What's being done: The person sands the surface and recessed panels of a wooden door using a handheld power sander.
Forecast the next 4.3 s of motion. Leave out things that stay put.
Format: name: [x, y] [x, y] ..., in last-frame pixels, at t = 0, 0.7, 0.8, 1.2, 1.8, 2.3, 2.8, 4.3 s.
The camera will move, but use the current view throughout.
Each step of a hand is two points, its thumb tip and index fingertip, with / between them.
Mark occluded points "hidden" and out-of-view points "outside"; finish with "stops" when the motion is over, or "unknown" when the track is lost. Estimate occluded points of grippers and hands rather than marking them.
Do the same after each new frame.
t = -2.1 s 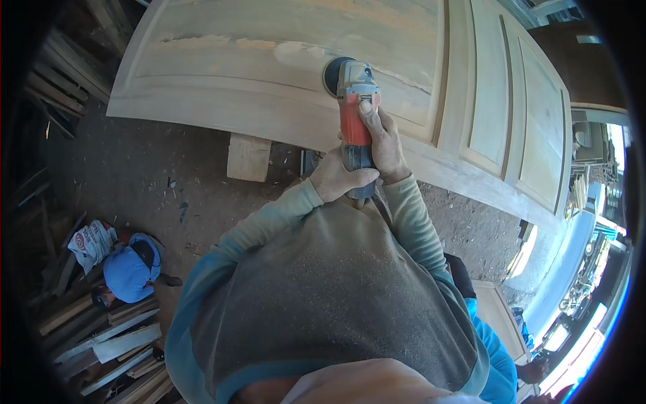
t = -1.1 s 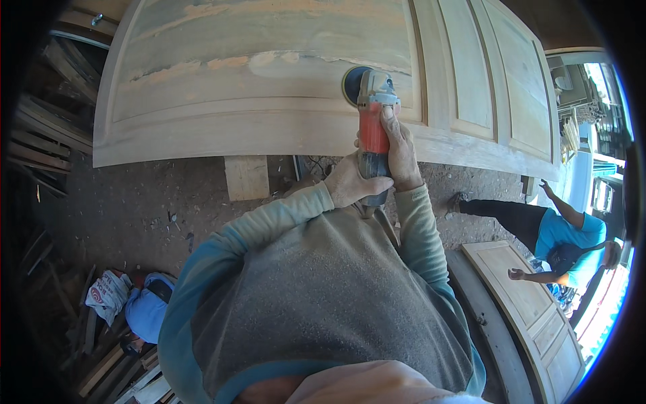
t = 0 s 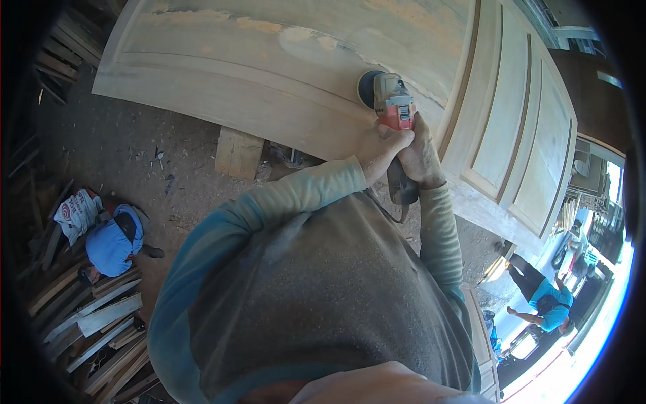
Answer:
red and grey corded power sander: [397, 119] [388, 107] [349, 101] [338, 85] [339, 44] [335, 44] [338, 32] [290, 43]
left hand: [412, 132]/[414, 127] [396, 122]/[405, 121] [358, 115]/[371, 112] [346, 98]/[362, 98] [347, 56]/[359, 56] [349, 37]/[359, 39] [344, 50]/[354, 63] [290, 44]/[307, 43]
right hand: [385, 128]/[399, 122] [370, 112]/[380, 108] [332, 110]/[346, 94] [320, 97]/[332, 84] [314, 55]/[327, 47] [326, 44]/[332, 29] [320, 54]/[328, 42] [281, 59]/[294, 48]

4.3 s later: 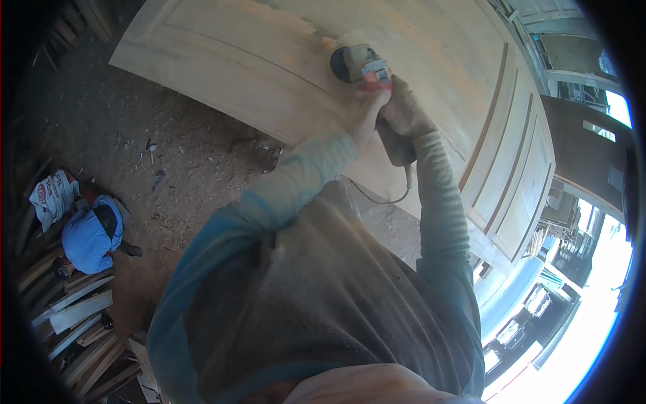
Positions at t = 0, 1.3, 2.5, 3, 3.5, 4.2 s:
red and grey corded power sander: [376, 85] [386, 108] [454, 143] [467, 142] [465, 144] [470, 142]
left hand: [381, 90]/[391, 91] [399, 119]/[405, 111] [465, 150]/[464, 148] [469, 152]/[468, 153] [475, 152]/[472, 143] [480, 155]/[478, 147]
right hand: [364, 98]/[370, 87] [384, 118]/[387, 112] [451, 145]/[457, 134] [458, 152]/[462, 141] [459, 152]/[461, 142] [464, 149]/[464, 138]

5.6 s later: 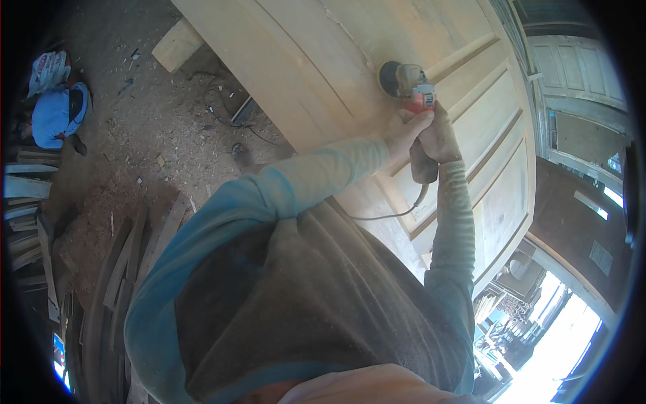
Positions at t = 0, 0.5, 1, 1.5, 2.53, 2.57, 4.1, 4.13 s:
red and grey corded power sander: [418, 103] [400, 99] [379, 99] [394, 124] [402, 76] [406, 71] [424, 54] [425, 53]
left hand: [428, 116]/[426, 118] [407, 110]/[415, 116] [392, 98]/[397, 98] [406, 138]/[409, 140] [414, 79]/[419, 83] [413, 78]/[419, 81] [428, 49]/[433, 68] [429, 51]/[433, 69]
right hand: [403, 111]/[414, 101] [384, 111]/[393, 94] [370, 106]/[381, 89] [381, 133]/[390, 112] [392, 82]/[402, 73] [393, 80]/[402, 74] [415, 61]/[417, 65] [416, 62]/[417, 65]

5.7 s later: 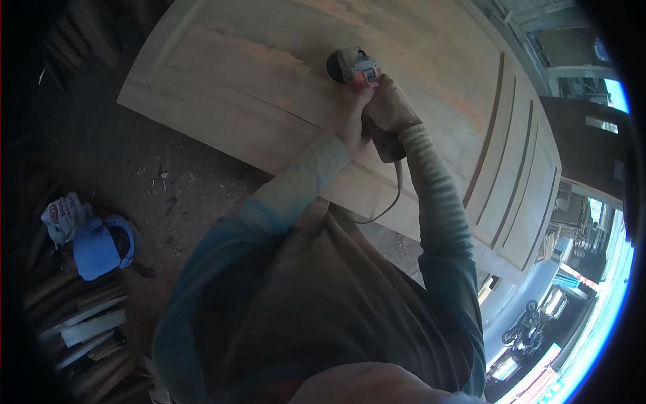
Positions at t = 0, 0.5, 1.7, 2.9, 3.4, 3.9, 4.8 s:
red and grey corded power sander: [365, 83] [341, 103] [350, 42] [359, 84] [436, 160] [362, 116] [446, 140]
left hand: [365, 90]/[376, 85] [353, 101]/[365, 91] [350, 44]/[365, 43] [358, 88]/[371, 91] [211, 77]/[211, 65] [162, 42]/[149, 46] [155, 39]/[144, 49]
right hand: [356, 95]/[369, 90] [334, 111]/[351, 92] [338, 51]/[343, 52] [342, 90]/[349, 83] [426, 152]/[430, 152] [342, 116]/[357, 120] [434, 132]/[436, 140]

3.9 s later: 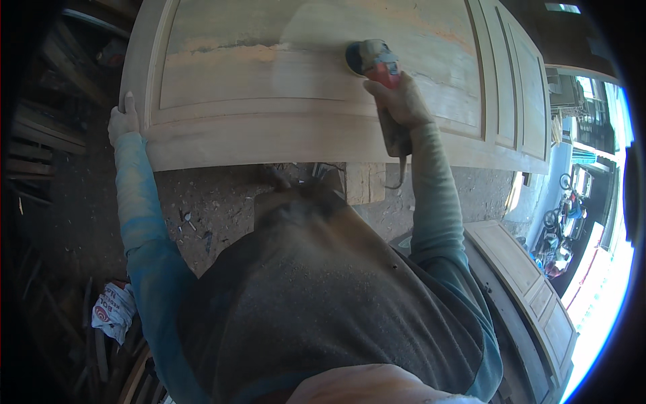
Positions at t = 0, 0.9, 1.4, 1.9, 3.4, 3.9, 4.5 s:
red and grey corded power sander: [385, 78] [454, 73] [365, 25] [314, 16] [304, 29] [303, 76] [280, 77]
left hand: [133, 93]/[119, 105] [123, 95]/[115, 112] [129, 93]/[119, 110] [136, 101]/[128, 109] [313, 42]/[323, 38] [318, 77]/[331, 70] [293, 71]/[307, 61]
right hand: [370, 84]/[379, 82] [444, 70]/[444, 75] [351, 27]/[363, 35] [295, 25]/[310, 20] [295, 54]/[294, 45] [302, 74]/[296, 73] [291, 89]/[282, 66]

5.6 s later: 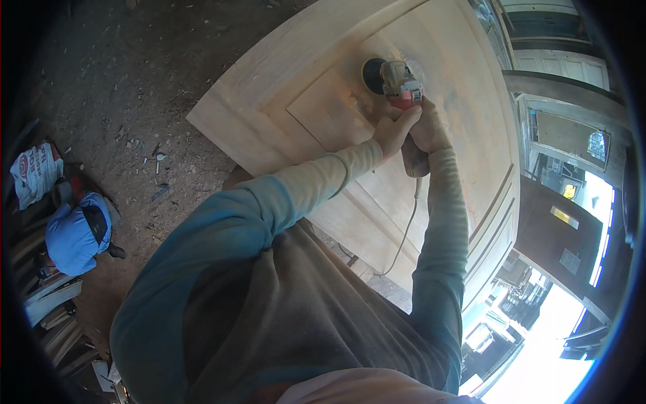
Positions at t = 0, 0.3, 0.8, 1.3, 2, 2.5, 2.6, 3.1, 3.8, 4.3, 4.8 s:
red and grey corded power sander: [405, 99] [399, 81] [361, 117] [341, 130] [366, 108] [383, 102] [395, 90] [407, 99] [404, 131] [363, 147] [350, 156]
left hand: [424, 102]/[423, 96] [416, 88]/[416, 94] [373, 125]/[386, 135] [344, 152]/[355, 145] [372, 124]/[381, 130] [398, 103]/[402, 109] [400, 109]/[406, 117] [419, 107]/[420, 109] [418, 147]/[419, 148] [374, 166]/[380, 162] [362, 164]/[369, 155]
right hand: [401, 107]/[406, 91] [395, 90]/[400, 75] [351, 134]/[363, 110] [329, 153]/[344, 130] [355, 130]/[364, 110] [372, 109]/[378, 87] [377, 108]/[386, 89] [398, 102]/[399, 94] [392, 138]/[401, 120] [352, 168]/[366, 144] [339, 171]/[359, 152]

